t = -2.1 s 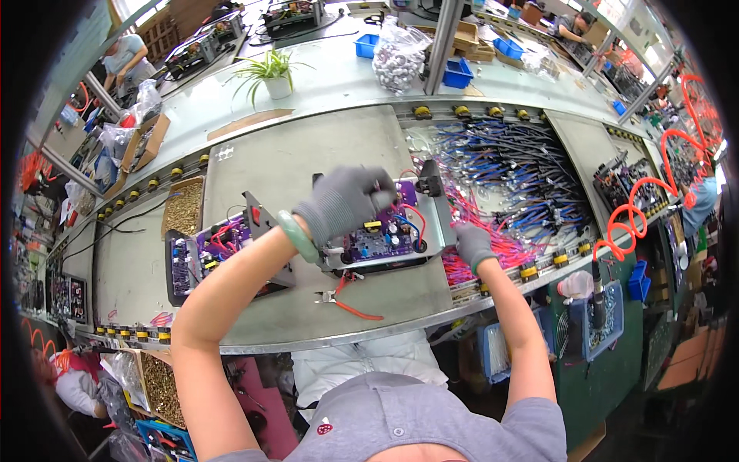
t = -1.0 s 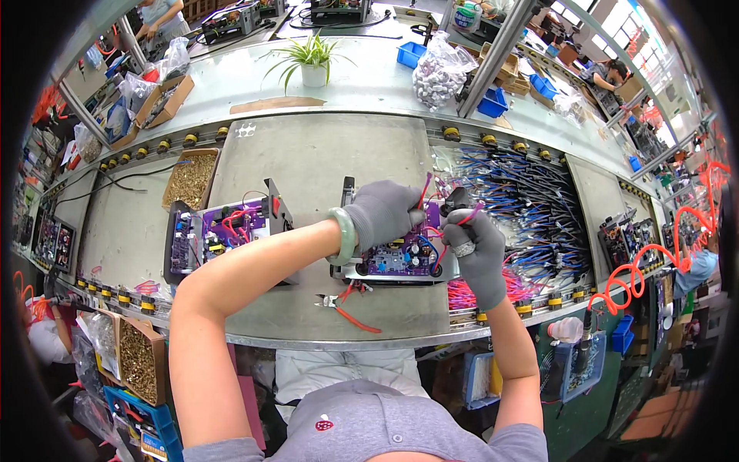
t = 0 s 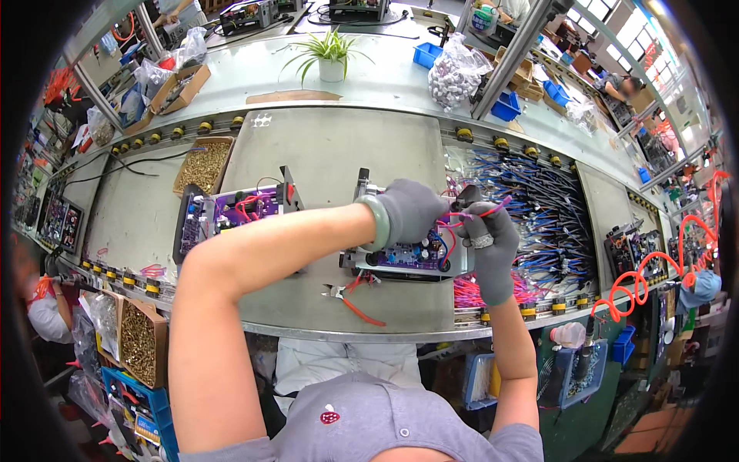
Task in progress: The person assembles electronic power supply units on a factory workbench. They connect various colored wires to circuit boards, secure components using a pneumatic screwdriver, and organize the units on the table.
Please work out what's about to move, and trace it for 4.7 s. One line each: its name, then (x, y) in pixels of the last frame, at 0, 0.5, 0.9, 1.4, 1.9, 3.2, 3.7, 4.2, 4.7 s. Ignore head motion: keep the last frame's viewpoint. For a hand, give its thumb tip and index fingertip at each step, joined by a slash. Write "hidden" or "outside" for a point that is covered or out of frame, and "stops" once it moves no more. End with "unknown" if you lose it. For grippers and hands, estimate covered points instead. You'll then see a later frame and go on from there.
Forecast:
short red wire with purple ends: (480, 214) (483, 208) (481, 257) (479, 252) (459, 225) (447, 249) (465, 206) (459, 204) (460, 210)
left hand: (431, 221)/(432, 214) (432, 219)/(435, 212) (441, 285)/(437, 273) (436, 285)/(437, 266) (419, 284)/(435, 264) (420, 293)/(430, 276) (456, 217)/(452, 201) (453, 212)/(451, 209) (448, 215)/(447, 212)
right hand: (469, 218)/(471, 209) (476, 212)/(476, 206) (466, 262)/(468, 254) (455, 259)/(456, 254) (444, 235)/(446, 229) (452, 253)/(444, 237) (467, 204)/(471, 196) (472, 210)/(477, 185) (477, 217)/(473, 204)

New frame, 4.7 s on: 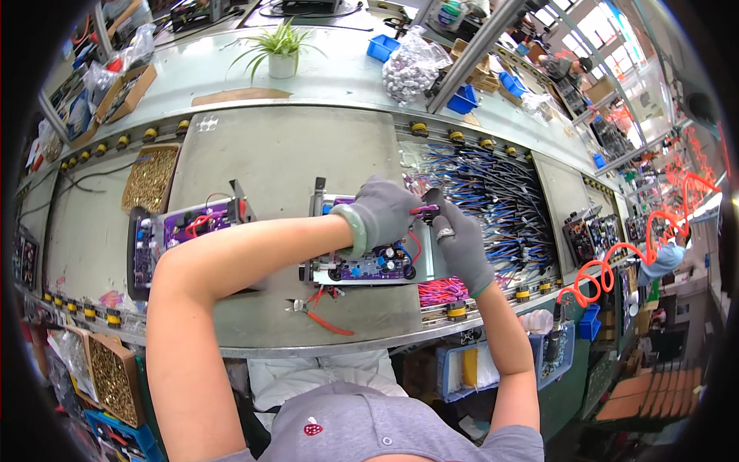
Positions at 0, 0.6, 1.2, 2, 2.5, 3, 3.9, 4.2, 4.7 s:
short red wire with purple ends: (420, 211) (421, 217) (410, 216) (406, 215) (402, 220) (398, 214) (407, 209) (411, 215) (411, 216)
left hand: (408, 217)/(407, 214) (412, 221)/(406, 211) (406, 215)/(400, 212) (403, 217)/(396, 213) (400, 219)/(396, 215) (397, 212)/(389, 208) (404, 211)/(400, 210) stops

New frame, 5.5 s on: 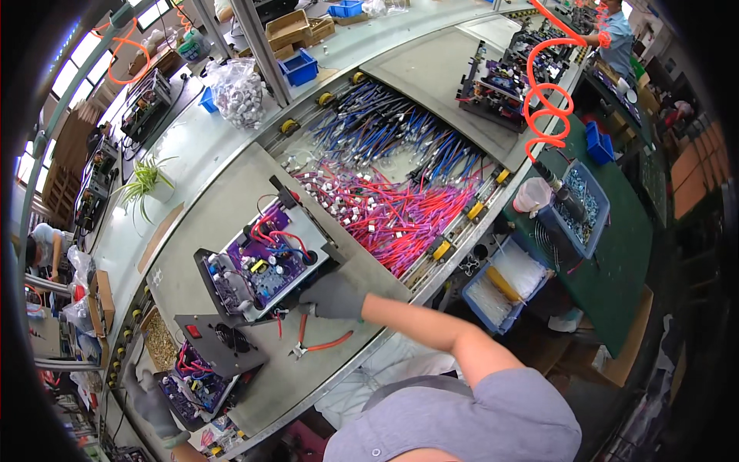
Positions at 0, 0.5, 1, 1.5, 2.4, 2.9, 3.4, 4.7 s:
black power cable: hidden hidden hidden hidden hidden hidden (412, 209) (241, 358)
gray conveyor pallet carrying power supplies: (445, 83) (409, 110) (410, 109) (405, 104) (401, 109) (388, 120) (376, 125) (376, 125)
left hand: (142, 373)/(131, 366) (232, 413)/(216, 400) (239, 404)/(216, 394) (244, 401)/(227, 396) (234, 415)/(223, 409) (252, 420)/(242, 415) (248, 417)/(244, 413) (235, 377)/(226, 373)
right hand: (304, 308)/(310, 304) (414, 185)/(407, 175) (369, 159)/(366, 152) (395, 174)/(392, 169) (382, 167)/(380, 162) (413, 187)/(408, 181) (397, 210)/(400, 208) (246, 355)/(245, 347)

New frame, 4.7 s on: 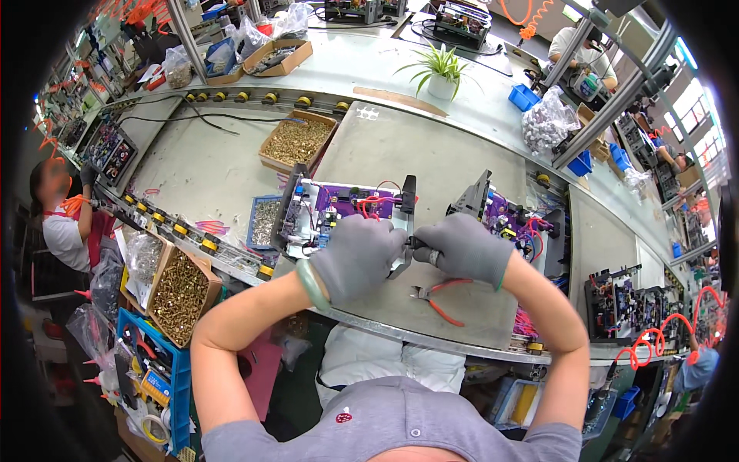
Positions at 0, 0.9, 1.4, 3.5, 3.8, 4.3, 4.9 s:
black power cable: (423, 251) (422, 300) (423, 309) (421, 314) (417, 317) stops
left hand: (395, 251)/(395, 242) (360, 199)/(361, 200) (407, 196)/(401, 188) (383, 209)/(381, 204) (384, 207)/(382, 205) (385, 208)/(384, 202) (388, 213)/(383, 208)
right hand: (425, 254)/(431, 249) (418, 269)/(416, 251) (413, 195)/(417, 171) (400, 225)/(420, 187) stops

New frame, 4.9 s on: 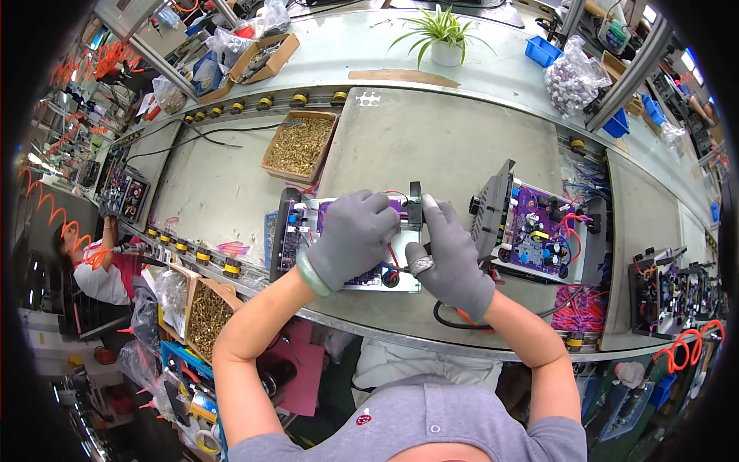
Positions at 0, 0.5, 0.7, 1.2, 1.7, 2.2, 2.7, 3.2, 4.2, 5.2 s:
black power cable: (446, 322) (447, 323) (448, 323) (487, 330) stops
black power cable: hidden hidden hidden hidden (583, 223) (585, 289) (554, 331) (563, 322) (584, 267) (582, 266)
left hand: (395, 228)/(388, 224) (383, 226)/(370, 224) (382, 223)/(375, 220) (330, 212)/(330, 196) (352, 251)/(355, 235) (411, 300)/(422, 290) (537, 349)/(547, 344) (539, 323)/(550, 311) (565, 266)/(569, 259) (575, 264)/(572, 263)
right hand: (411, 245)/(428, 196) (410, 240)/(425, 195) (403, 240)/(424, 194) (500, 333)/(512, 310) (581, 227)/(581, 222) (582, 289)/(581, 287) (545, 326)/(566, 299) (564, 328)/(565, 314) (584, 271)/(588, 262) (586, 279)/(585, 269)

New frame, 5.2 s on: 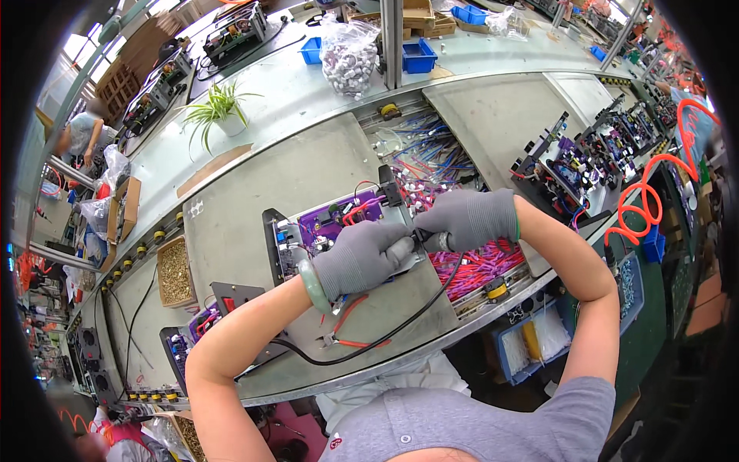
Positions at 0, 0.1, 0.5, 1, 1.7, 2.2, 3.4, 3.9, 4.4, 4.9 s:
black power cable: (420, 237) (417, 239) (419, 247) (447, 230) (416, 234) (405, 230) (403, 234) (406, 241) (400, 232) (398, 237)
left hand: (404, 244)/(408, 241) (404, 247)/(408, 241) (402, 253)/(396, 249) (327, 260)/(324, 253) (387, 195)/(381, 193) (368, 212)/(362, 207) (376, 206)/(366, 206) (389, 203)/(383, 194) (370, 203)/(364, 205) (370, 207)/(365, 204)
right hand: (435, 244)/(430, 235) (437, 241)/(431, 232) (429, 237)/(428, 229) (442, 269)/(441, 241) (405, 190)/(391, 170) (396, 200)/(390, 174) (397, 201)/(393, 175) (406, 191)/(399, 155) (399, 204)/(393, 174) (408, 205)/(395, 177)

